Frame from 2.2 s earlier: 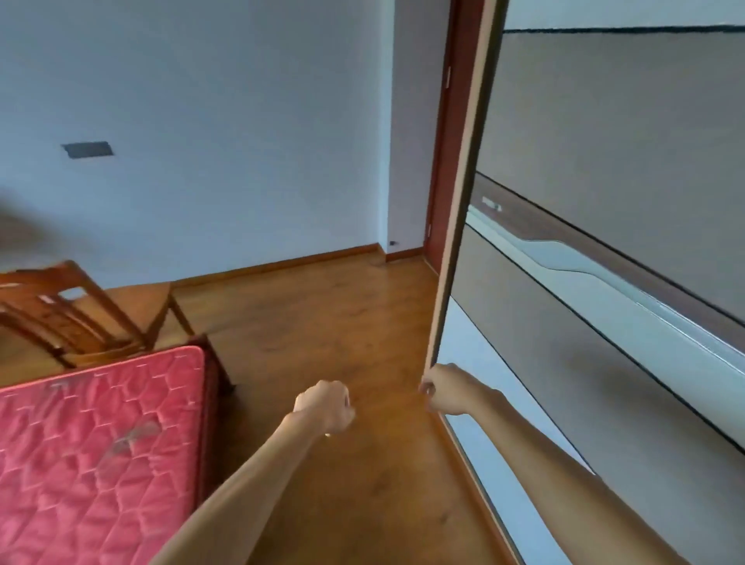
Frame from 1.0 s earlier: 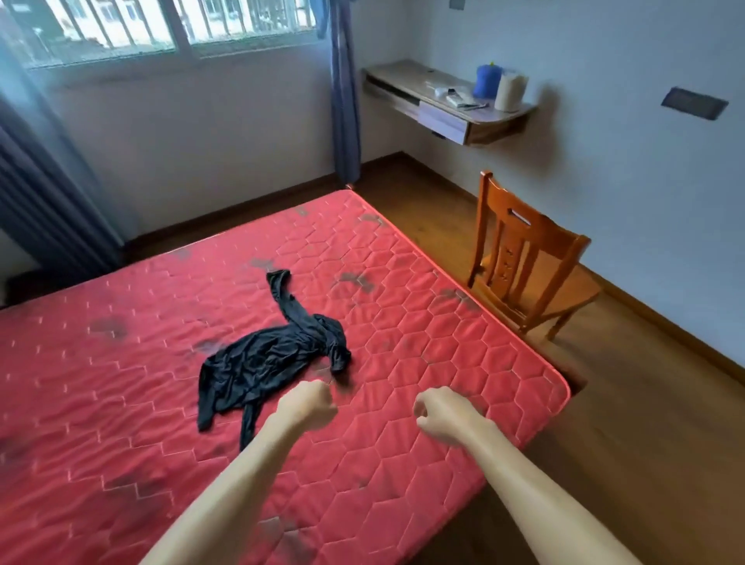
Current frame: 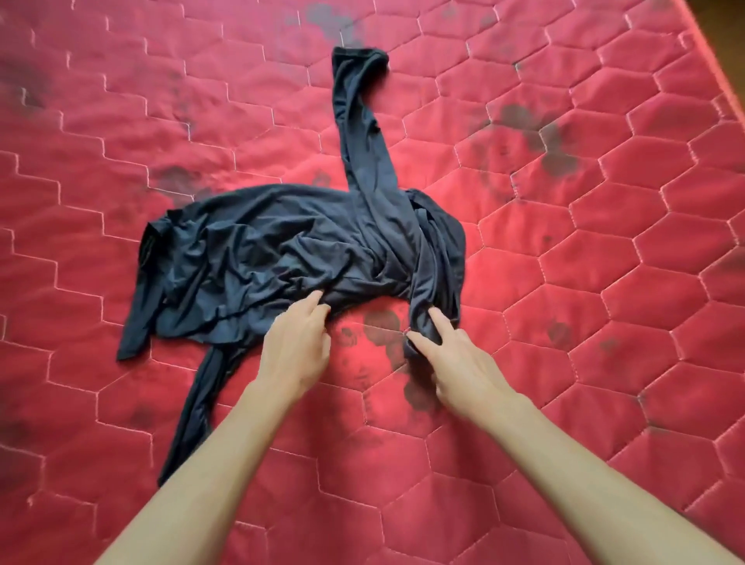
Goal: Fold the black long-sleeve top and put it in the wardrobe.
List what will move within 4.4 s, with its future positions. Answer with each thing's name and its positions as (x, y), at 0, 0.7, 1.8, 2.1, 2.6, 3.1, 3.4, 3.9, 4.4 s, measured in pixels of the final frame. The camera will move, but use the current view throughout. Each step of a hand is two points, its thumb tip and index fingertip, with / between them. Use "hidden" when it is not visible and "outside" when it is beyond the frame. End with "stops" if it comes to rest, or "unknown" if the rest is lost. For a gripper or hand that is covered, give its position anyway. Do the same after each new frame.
black long-sleeve top: (297, 262) (339, 397) hidden hidden hidden hidden hidden hidden hidden
left hand: (311, 344)/(320, 320) (166, 362)/(199, 340) unknown
right hand: (441, 373)/(412, 331) (576, 279)/(565, 323) unknown

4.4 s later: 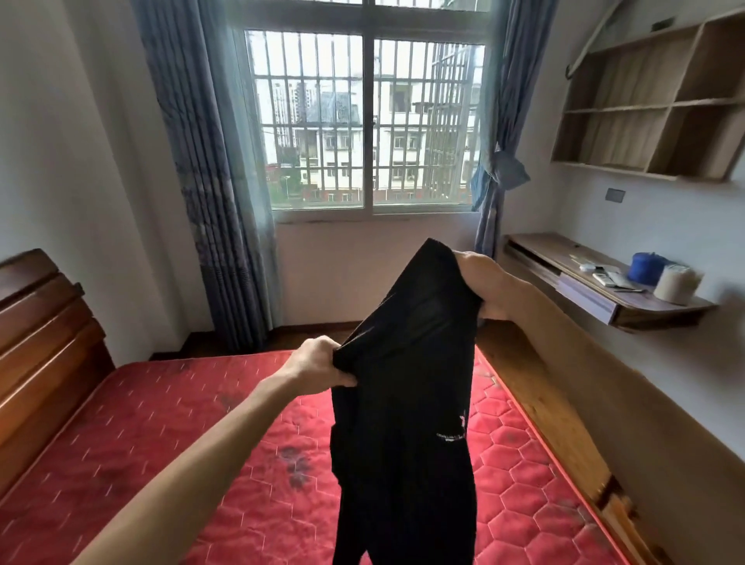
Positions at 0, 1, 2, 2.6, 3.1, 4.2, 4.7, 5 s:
black long-sleeve top: (407, 408) (432, 489) outside outside outside outside outside outside
left hand: (352, 386)/(345, 378) (326, 453)/(311, 447) outside outside outside (249, 524)/(257, 525) (282, 486)/(284, 484) (308, 539)/(305, 519)
right hand: (431, 250)/(425, 276) (524, 401)/(513, 382) outside/(672, 425) (736, 535)/(697, 515) outside (460, 517)/(457, 511) (403, 482)/(399, 478) (396, 526)/(395, 506)

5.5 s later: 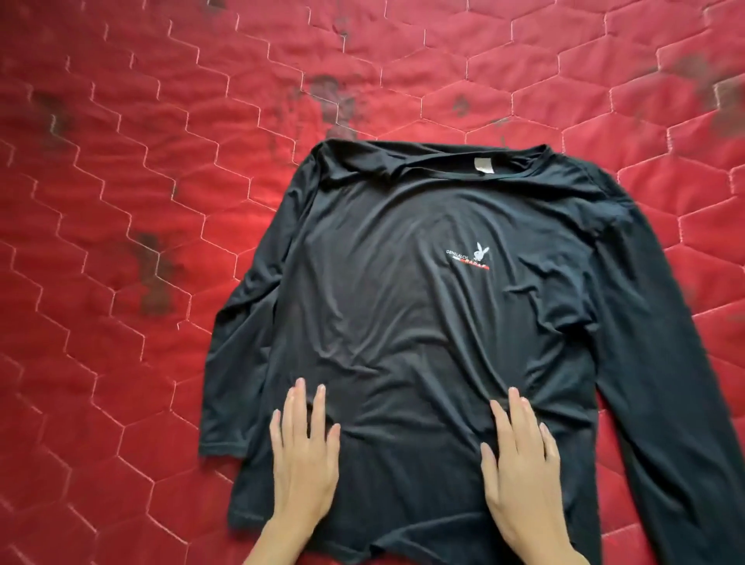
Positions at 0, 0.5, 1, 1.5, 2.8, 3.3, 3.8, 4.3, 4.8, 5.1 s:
black long-sleeve top: (425, 344) (425, 348) (431, 459) (435, 503) outside outside (494, 463) (420, 415) (397, 386) (371, 373)
left hand: (332, 431)/(317, 394) (266, 491)/(244, 486) outside outside outside outside (502, 319)/(514, 322) (289, 337)/(297, 333) (236, 401)/(210, 398) (152, 404)/(143, 408)
right hand: (490, 448)/(500, 408) outside outside outside outside outside outside (451, 412)/(441, 411) (274, 382)/(270, 399) (206, 404)/(209, 417)

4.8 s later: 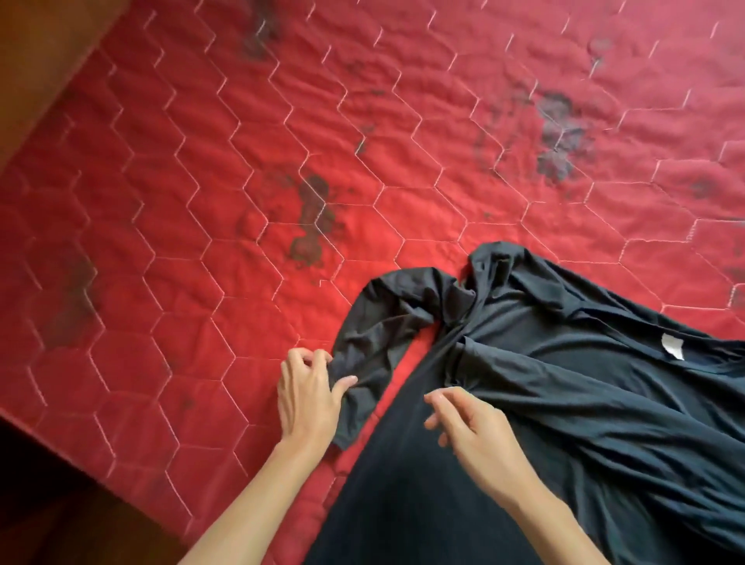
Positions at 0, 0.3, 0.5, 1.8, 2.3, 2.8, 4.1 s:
black long-sleeve top: (536, 448) (535, 432) (521, 433) (533, 473) (593, 471) (567, 465) outside
left hand: (352, 381)/(327, 366) (278, 350)/(269, 350) (216, 323)/(204, 317) (76, 244)/(97, 211) (425, 311)/(464, 263) (441, 395)/(420, 354) outside
right hand: (434, 396)/(424, 411) (359, 386)/(355, 399) (328, 383)/(321, 388) (85, 331)/(95, 226) (707, 355)/outside outside outside

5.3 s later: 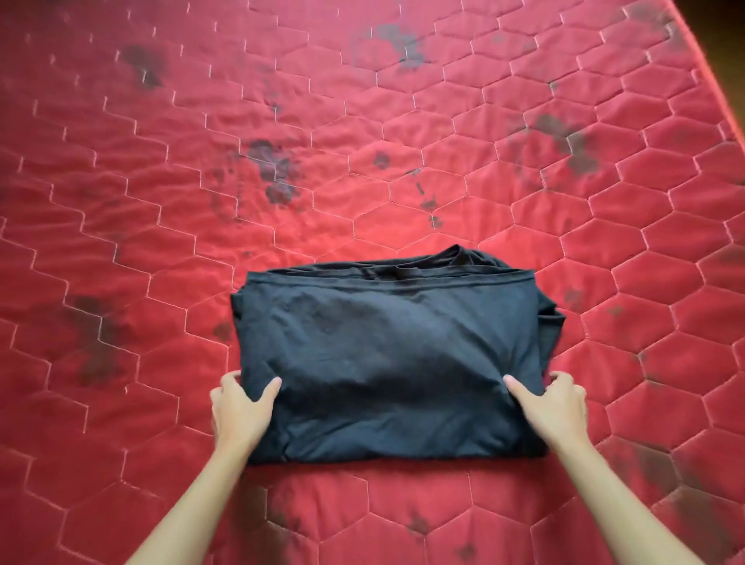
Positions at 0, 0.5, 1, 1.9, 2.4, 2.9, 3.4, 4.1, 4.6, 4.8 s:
black long-sleeve top: (393, 361) (398, 389) (389, 434) (306, 435) (304, 436) (301, 430) (305, 432) (304, 437) (317, 445) (316, 444)
left hand: (279, 384)/(241, 383) (265, 482)/(257, 493) (271, 539)/(263, 534) (250, 468)/(247, 451) (233, 418)/(252, 409) (235, 418)/(241, 418) (256, 491)/(266, 469) (310, 526)/(316, 489) (251, 459)/(284, 451) (281, 435)/(297, 429)
right hand: (505, 382)/(551, 381) (531, 437)/(533, 436) (502, 448)/(507, 435) (344, 490)/(337, 466) (349, 364)/(356, 327) (355, 360)/(380, 350) (373, 436)/(384, 447) (332, 507)/(356, 440) (407, 545)/(371, 492) (408, 550)/(369, 498)

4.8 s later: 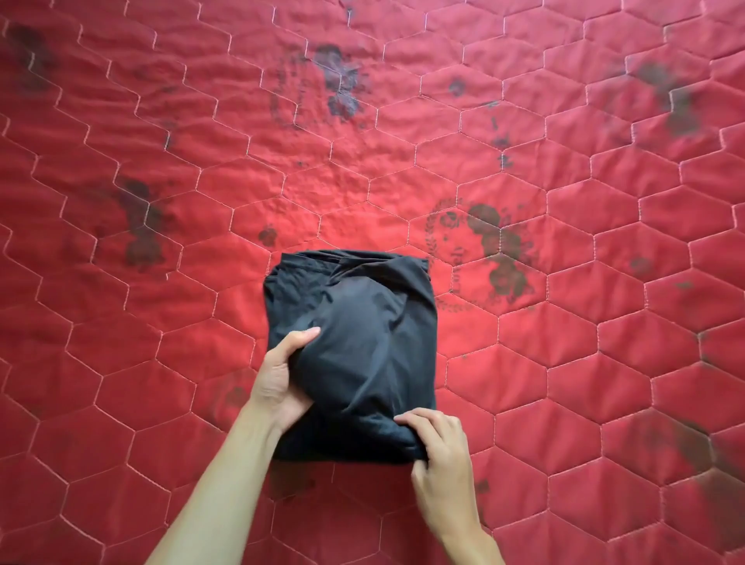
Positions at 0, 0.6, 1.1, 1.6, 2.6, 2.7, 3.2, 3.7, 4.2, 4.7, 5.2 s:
black long-sleeve top: (353, 355) (343, 352) (339, 359) (336, 296) (336, 315) (331, 296) hidden hidden hidden hidden hidden
left hand: (325, 334)/(340, 333) (275, 359)/(271, 366) (296, 429)/(283, 447) (258, 277)/(264, 269) (303, 294)/(285, 318) (279, 274)/(273, 303) unknown
right hand: (428, 469)/(397, 416) (414, 462)/(386, 421) (395, 433)/(412, 411) (413, 252)/(396, 255) (364, 313)/(376, 320) (370, 287)/(380, 299) unknown

